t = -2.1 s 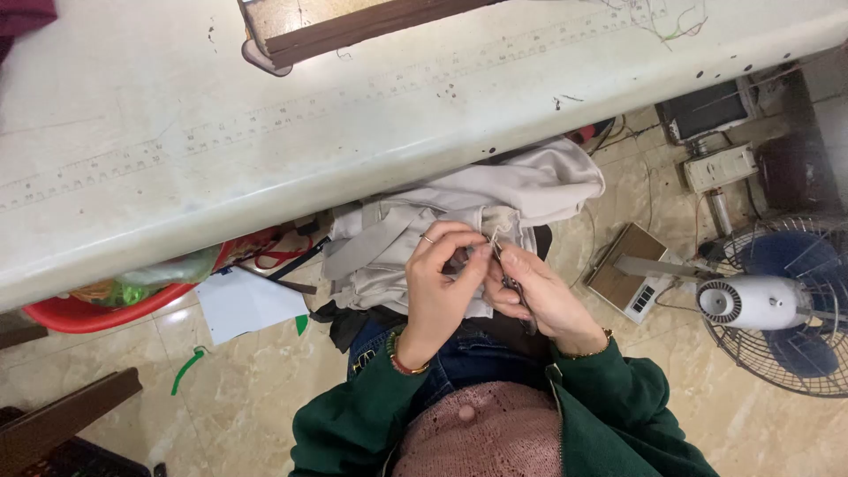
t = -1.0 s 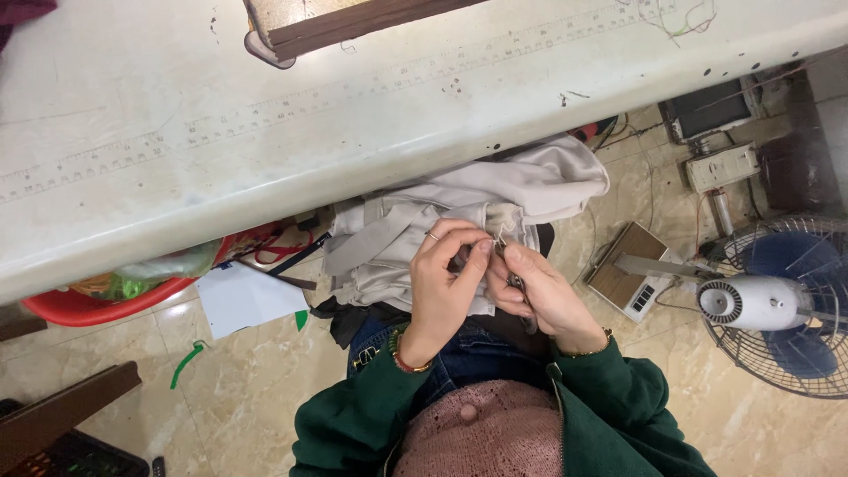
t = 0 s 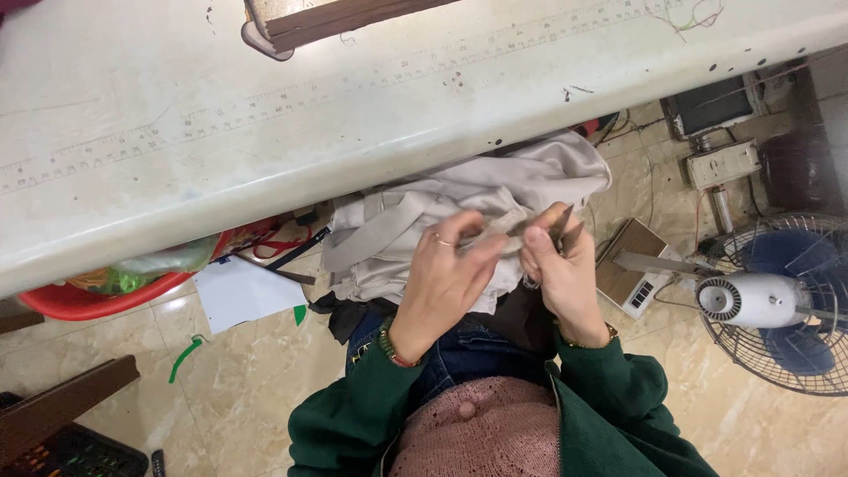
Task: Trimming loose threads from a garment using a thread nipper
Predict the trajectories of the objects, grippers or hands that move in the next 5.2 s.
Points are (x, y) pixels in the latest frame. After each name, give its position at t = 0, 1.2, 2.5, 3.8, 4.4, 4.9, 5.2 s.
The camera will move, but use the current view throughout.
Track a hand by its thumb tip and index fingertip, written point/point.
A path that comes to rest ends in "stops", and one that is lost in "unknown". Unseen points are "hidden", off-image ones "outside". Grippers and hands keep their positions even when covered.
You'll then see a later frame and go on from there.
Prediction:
light grey garment: (469, 201) (466, 207) (462, 207) (461, 206) (460, 200) (433, 216) (361, 285)
dark metal thread nipper: (564, 235) (533, 258) (504, 254) (520, 236) (527, 265) (484, 266) (469, 267)
left hand: (494, 256)/(503, 236) (481, 247)/(486, 236) (464, 231)/(472, 226) (481, 244)/(484, 233) (469, 243)/(482, 239) (447, 260)/(450, 256) (381, 334)/(376, 327)
right hand: (532, 224)/(531, 233) (494, 242)/(493, 237) (487, 259)/(476, 220) (512, 238)/(493, 226) (495, 240)/(497, 240) (459, 255)/(448, 240) (378, 325)/(363, 310)

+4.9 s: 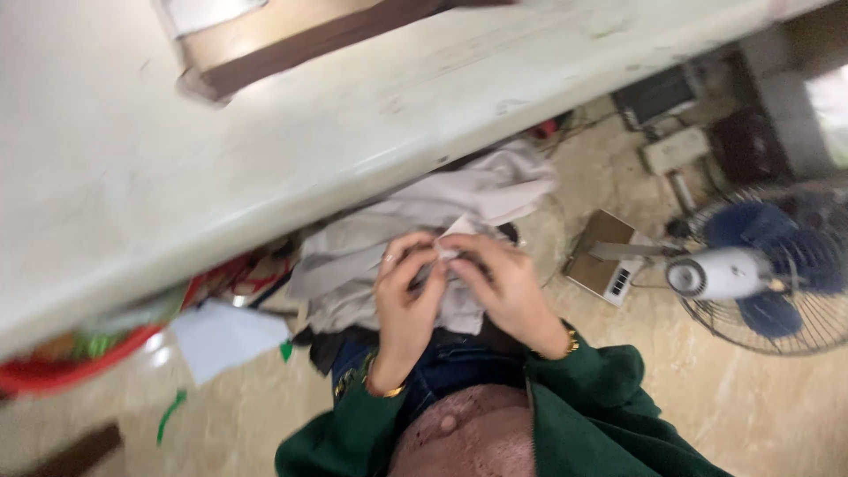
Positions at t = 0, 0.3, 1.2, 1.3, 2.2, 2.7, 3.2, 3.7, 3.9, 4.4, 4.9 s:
light grey garment: (427, 219) (356, 287) (391, 231) (416, 216) (464, 200) stops
dark metal thread nipper: (477, 268) (463, 268) (423, 270) (448, 258) (498, 248) (497, 245) (496, 242) (514, 242) (504, 248) (498, 241) (494, 237)
left hand: (442, 262)/(444, 258) (377, 335)/(371, 329) (386, 274)/(387, 270) (415, 255)/(414, 251) (468, 235)/(473, 228) (470, 238)/(470, 238) (469, 238)/(470, 240) (477, 241)/(476, 243) (473, 238)/(474, 238) (478, 242)/(480, 239) (481, 241)/(480, 239)
right hand: (453, 257)/(442, 242) (373, 326)/(358, 312) (421, 283)/(399, 257) (447, 272)/(423, 236) (487, 256)/(473, 218) (490, 249)/(474, 223) (491, 247)/(477, 223) (502, 244)/(490, 227) (495, 253)/(484, 208) (486, 251)/(484, 224) (489, 245)/(488, 229)

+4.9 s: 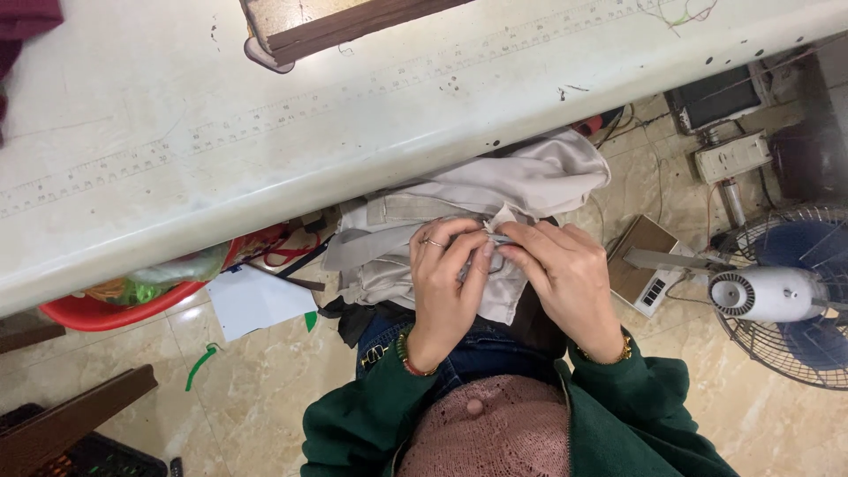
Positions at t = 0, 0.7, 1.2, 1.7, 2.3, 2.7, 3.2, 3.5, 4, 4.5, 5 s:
light grey garment: (468, 201) (466, 201) (464, 203) (461, 207) (460, 209) (460, 209) (455, 210) stops
dark metal thread nipper: (502, 240) (538, 249) (539, 253) (561, 235) (496, 242) (493, 242) (513, 259) (541, 265) (573, 255) (523, 256) (508, 249)
left hand: (489, 244)/(489, 242) (478, 243)/(481, 240) (470, 239)/(482, 241) (438, 231)/(450, 233) (441, 230)/(453, 238) (445, 230)/(458, 238) (425, 231)/(438, 235) (475, 269)/(452, 251) (472, 259)/(479, 267) (461, 238)/(454, 230) (449, 228)/(458, 228)
right hand: (498, 248)/(496, 232) (486, 240)/(497, 230) (516, 241)/(522, 251) (533, 231)/(519, 233) (495, 249)/(493, 231) (492, 248)/(488, 241) (478, 285)/(495, 231) (503, 254)/(503, 241) (533, 244)/(530, 224) (476, 250)/(485, 232) (517, 246)/(505, 217)

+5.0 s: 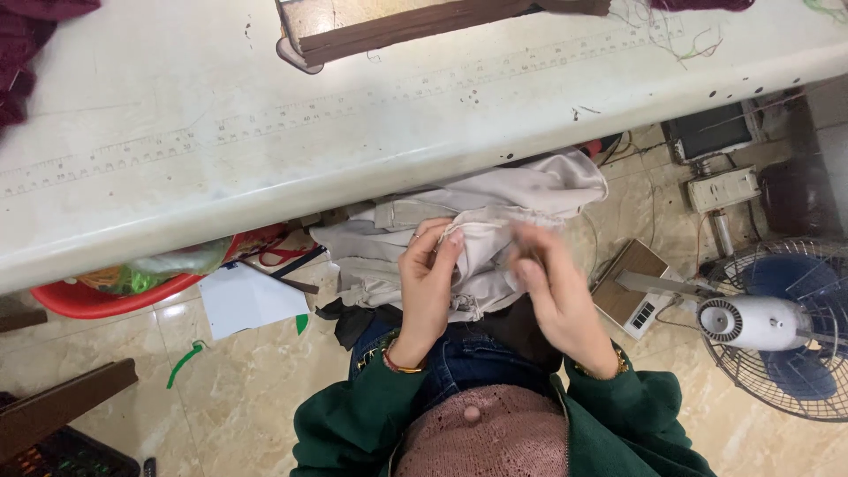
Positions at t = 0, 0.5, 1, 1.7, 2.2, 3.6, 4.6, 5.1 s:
dark metal thread nipper: (518, 258) (504, 251) (502, 249) (528, 267) (605, 255) (498, 249) (509, 244) (536, 267)
left hand: (462, 234)/(470, 235) (464, 233)/(474, 237) (466, 234)/(475, 239) (479, 240)/(482, 247) (434, 224)/(442, 235) (464, 236)/(480, 249) (461, 233)/(473, 246) (466, 256)/(473, 234)
right hand: (528, 255)/(517, 227) (494, 262)/(483, 227) (502, 257)/(488, 231) (479, 247)/(487, 241) (581, 237)/(560, 253) (503, 257)/(505, 273) (523, 247)/(512, 266) (484, 259)/(491, 239)

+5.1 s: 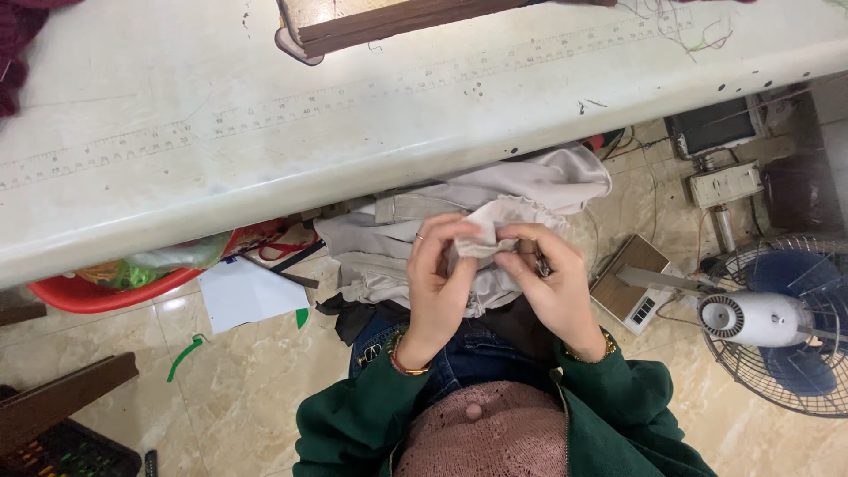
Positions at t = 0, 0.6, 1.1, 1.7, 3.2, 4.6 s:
dark metal thread nipper: (541, 264) (542, 260) (546, 260) (535, 253) (506, 249) (518, 248)
left hand: (468, 252)/(476, 230) (483, 244)/(481, 239) (500, 255)/(484, 233) (487, 247)/(493, 246) (488, 245)/(493, 253) (463, 246)/(420, 204)
right hand: (488, 255)/(494, 235) (498, 258)/(514, 237) (500, 245)/(504, 239) (509, 237)/(508, 233) (508, 248)/(502, 276) (490, 238)/(496, 226)

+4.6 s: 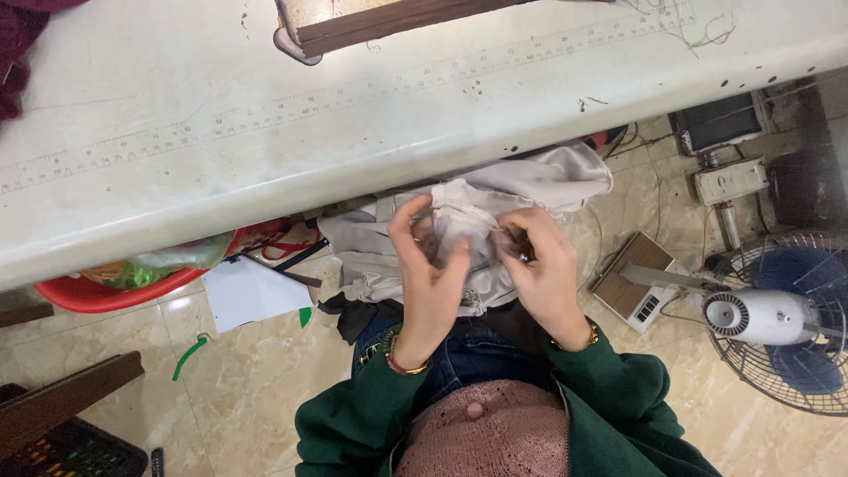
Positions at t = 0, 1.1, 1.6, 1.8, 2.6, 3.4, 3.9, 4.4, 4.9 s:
dark metal thread nipper: (519, 245) (537, 248) (503, 259) (502, 259) (501, 259) (522, 249) (528, 272) (599, 232) (523, 253)
left hand: (465, 243)/(421, 201) (464, 241)/(470, 252) (470, 248)/(472, 261) (469, 248)/(473, 261) (469, 247)/(472, 260) (471, 249)/(477, 262) (487, 252)/(485, 265) (470, 248)/(473, 263) (477, 243)/(482, 235)
right hand: (492, 235)/(498, 224) (515, 248)/(545, 209) (501, 267)/(488, 235) (501, 268)/(489, 237) (500, 267)/(485, 238) (525, 252)/(500, 236) (482, 254)/(482, 246) (584, 200)/(574, 206) (490, 244)/(497, 231)

